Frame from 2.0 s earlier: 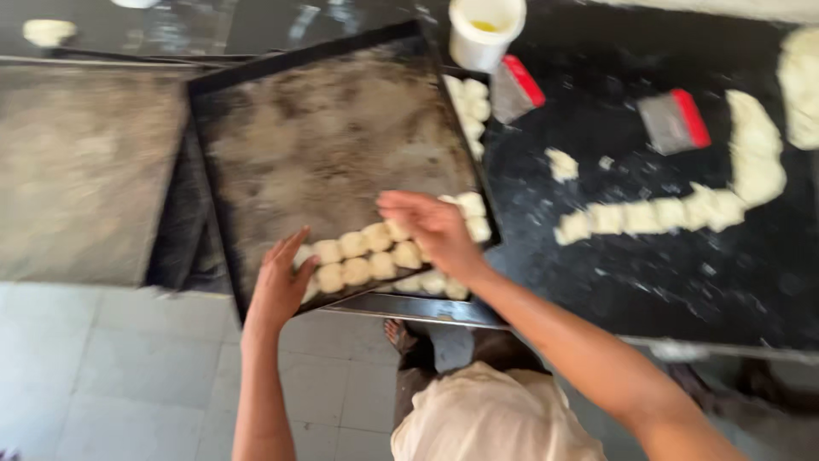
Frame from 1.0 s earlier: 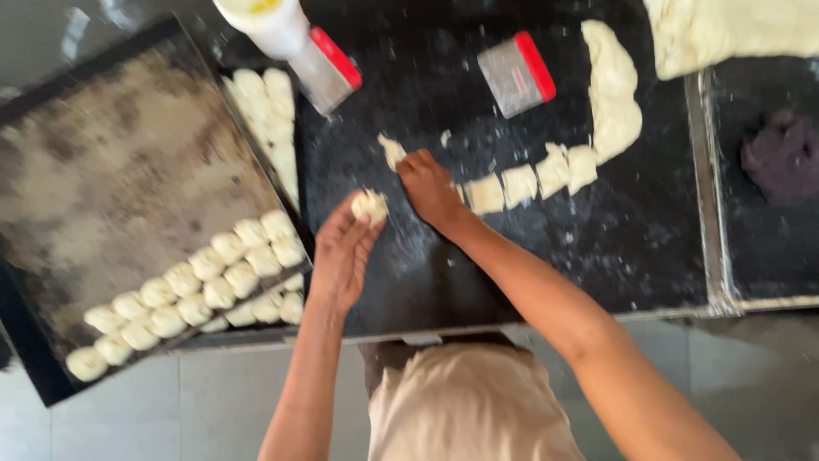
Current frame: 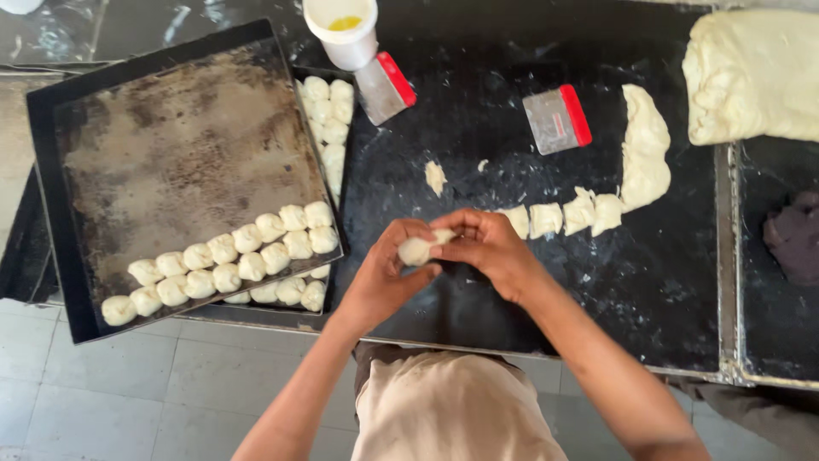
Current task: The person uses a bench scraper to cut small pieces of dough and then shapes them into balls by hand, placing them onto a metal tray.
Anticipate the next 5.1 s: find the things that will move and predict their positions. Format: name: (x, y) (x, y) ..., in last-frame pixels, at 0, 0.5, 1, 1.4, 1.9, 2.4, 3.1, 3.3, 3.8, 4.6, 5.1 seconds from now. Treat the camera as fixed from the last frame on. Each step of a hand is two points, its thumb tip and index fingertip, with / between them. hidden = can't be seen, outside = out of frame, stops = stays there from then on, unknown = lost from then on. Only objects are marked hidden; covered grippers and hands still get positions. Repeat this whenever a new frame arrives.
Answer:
small dough piece: (421, 247) (336, 259) (113, 306) (103, 287) (93, 269) stops
small dough piece: (474, 217) (474, 217) (474, 217) (474, 217) (415, 211) (369, 231) (394, 225) (375, 230) (315, 237) (271, 238) (296, 170)
left hand: (426, 264)/(426, 238) (332, 263)/(325, 244) (53, 340)/(62, 327) (94, 299)/(63, 270) (337, 251)/(340, 214) (370, 236)/(368, 214) (376, 253)/(375, 218) (373, 253)/(362, 225) (284, 243)/(300, 218) (232, 280)/(252, 230) (266, 172)/(259, 148)
right hand: (437, 256)/(433, 234) (348, 264)/(338, 243) (118, 306)/(98, 289) (145, 281)/(111, 271) (428, 216)/(422, 175) (395, 228)/(388, 204) (398, 230)/(386, 197) (383, 249)/(363, 218) (299, 241)/(289, 227) (222, 266)/(222, 221) (319, 182)/(308, 162)

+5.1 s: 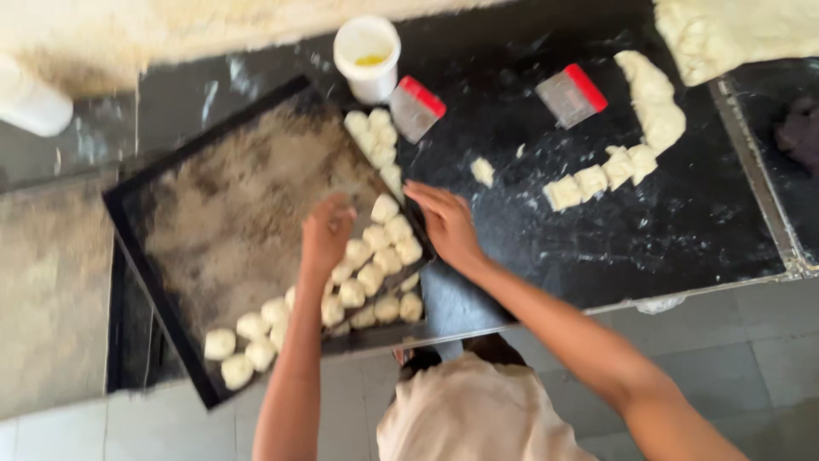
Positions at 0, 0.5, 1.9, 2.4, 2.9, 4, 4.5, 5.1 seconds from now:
small dough piece: (562, 193) (555, 195) (543, 213) (452, 209) (381, 238) (344, 215) stops
small dough piece: (591, 181) (591, 181) (591, 181) (591, 181) (591, 181) (541, 183) (481, 208) (518, 206)
small dough piece: (618, 168) (618, 168) (618, 168) (618, 168) (618, 168) (618, 168) (589, 132) (536, 219)
left hand: (351, 215)/(341, 195) (470, 224)/(459, 181) (557, 228)/(561, 205) (452, 217)/(445, 205) (380, 260)/(383, 220) (501, 212)/(508, 174) (488, 207)/(489, 195) (511, 190)/(514, 188)
right hand: (424, 205)/(412, 190) (559, 197)/(553, 180) (570, 208)/(557, 191) (477, 214)/(468, 187) (382, 241)/(367, 212) (553, 177)/(549, 155) (585, 150)/(602, 140) (549, 219)/(551, 200)

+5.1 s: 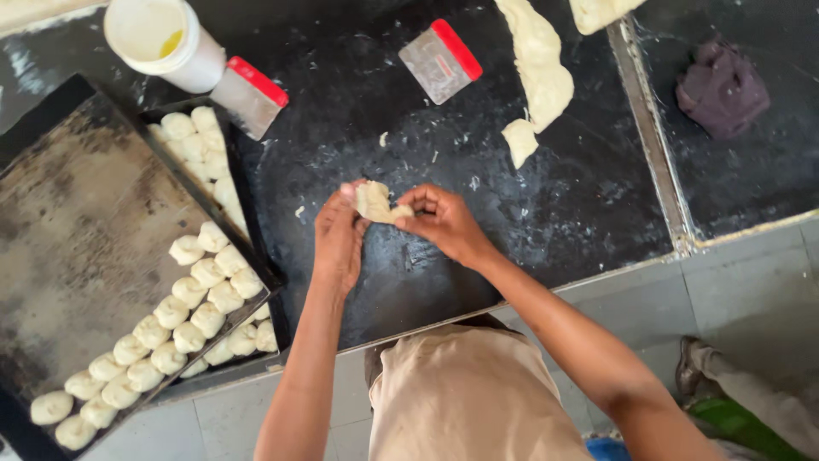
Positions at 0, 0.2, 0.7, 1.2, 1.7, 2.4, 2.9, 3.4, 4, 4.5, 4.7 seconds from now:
small dough piece: (377, 202) (393, 208) (386, 219) (349, 221) (311, 227) (165, 265) (74, 330) (156, 255) (151, 263) stops
small dough piece: (520, 141) (520, 141) (520, 141) (520, 141) (520, 141) (520, 141) (520, 141) (520, 141) (520, 141) (471, 125) (472, 119)
small dough lump: hidden hidden (338, 187) (338, 187) (338, 187) (338, 187) (338, 187) (324, 184) (326, 188) (349, 200) (346, 200)
left hand: (354, 193)/(366, 186) (363, 206)/(377, 201) (373, 223)/(378, 205) (352, 234)/(358, 206) (312, 239)/(307, 225) (168, 279)/(162, 244) (55, 314)/(94, 270) (168, 250)/(166, 235) (292, 242)/(269, 204) (349, 195)/(356, 182) (349, 189)/(354, 173)
right hand: (397, 222)/(399, 199) (398, 225)/(399, 200) (394, 251)/(380, 218) (372, 253)/(361, 231) (326, 238)/(323, 223) (196, 302)/(170, 296) (100, 337)/(60, 308) (296, 208)/(292, 189) (333, 195)/(313, 173) (476, 139)/(486, 106) (499, 120)/(512, 98)

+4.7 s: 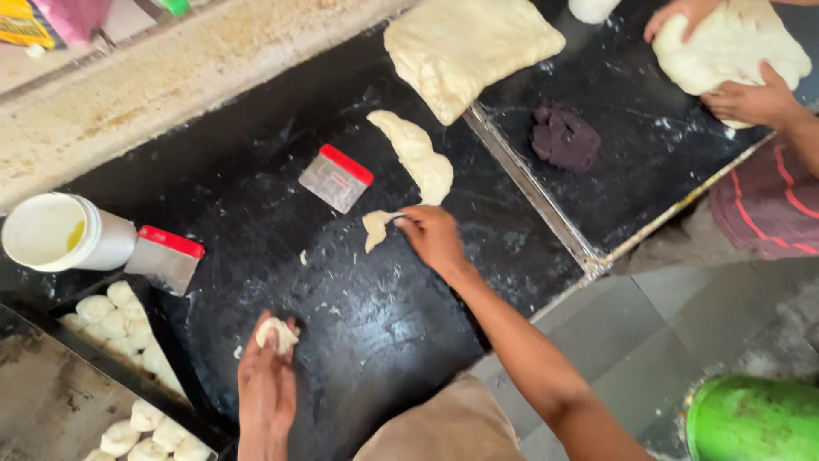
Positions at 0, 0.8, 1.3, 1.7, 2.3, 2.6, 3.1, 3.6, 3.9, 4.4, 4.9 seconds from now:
long dough strip: (417, 155) (417, 155) (417, 155) (417, 155) (417, 155) (417, 155) (402, 155) (402, 258) (389, 262) (376, 277) (349, 288)
small dough piece: (376, 228) (379, 220) (379, 220) (379, 220) (379, 220) (373, 247) (206, 364) (217, 320) stops
small dough lump: (275, 336) (296, 345) outside outside outside outside outside stops
left hand: (271, 329)/(275, 311) (292, 363)/(283, 329) outside outside outside outside (225, 366)/(212, 341) (296, 320)/(270, 299) (393, 286)/(369, 244) (351, 311)/(349, 279) (320, 327)/(313, 293)
right hand: (396, 227)/(401, 207) (292, 364)/(269, 341) outside/(118, 460) outside (113, 416)/(95, 407) (357, 282)/(341, 266) (350, 188)/(357, 165) (391, 298)/(384, 271) (411, 266)/(394, 243) (404, 274)/(381, 251) (326, 362)/(324, 297)

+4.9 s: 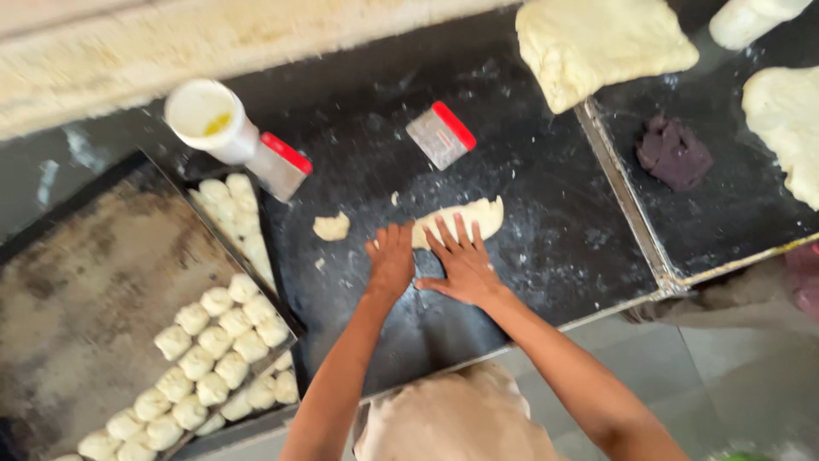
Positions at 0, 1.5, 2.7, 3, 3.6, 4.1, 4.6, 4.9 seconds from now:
red-handled bench scraper: (442, 134) (403, 210) (534, 160) (551, 127) (512, 137) stops
small dough piece: hidden (380, 257) (362, 244) (376, 228) (402, 240) (450, 266) (400, 251) (380, 253)
left hand: (407, 255)/(409, 223) (379, 274)/(360, 244) (344, 224)/(353, 216) (385, 229)/(370, 206) (401, 249)/(392, 223) (450, 273)/(447, 243) (408, 249)/(405, 223) (388, 249)/(384, 222)
right hand: (416, 283)/(426, 226) (410, 224)/(423, 192) (531, 164)/(546, 146) (549, 123)/(558, 115) (508, 203)/(523, 166) (462, 267)/(458, 235) (552, 106)/(552, 90) (541, 133)/(536, 120)

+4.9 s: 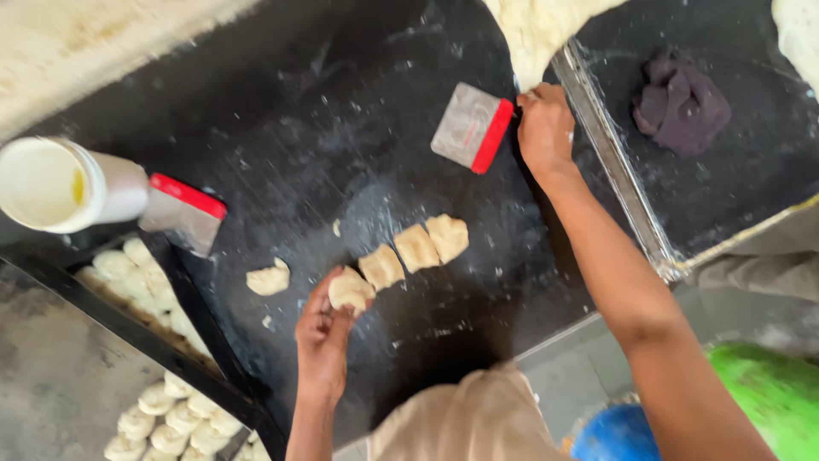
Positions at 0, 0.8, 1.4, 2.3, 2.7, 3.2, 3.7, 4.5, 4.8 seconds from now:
small dough piece: (349, 292) (376, 323) (314, 303) (301, 367) (237, 431) (137, 426) stops
small dough piece: (361, 280) (361, 280) (361, 280) (361, 280) (361, 280) (361, 280) (355, 272) (314, 358) (260, 405)
left hand: (349, 306)/(343, 271) (376, 354)/(387, 324) (319, 346)/(309, 336) (262, 435)/(245, 413) outside outside (215, 421)/(182, 394) (285, 392)/(277, 366) (226, 456)/(227, 421)
right hand: (524, 115)/(517, 100) (413, 391)/(393, 378) (388, 429)/(379, 394) (282, 417)/(265, 400) outside outside (350, 294)/(332, 284) (301, 389)/(273, 373) (247, 443)/(222, 442)

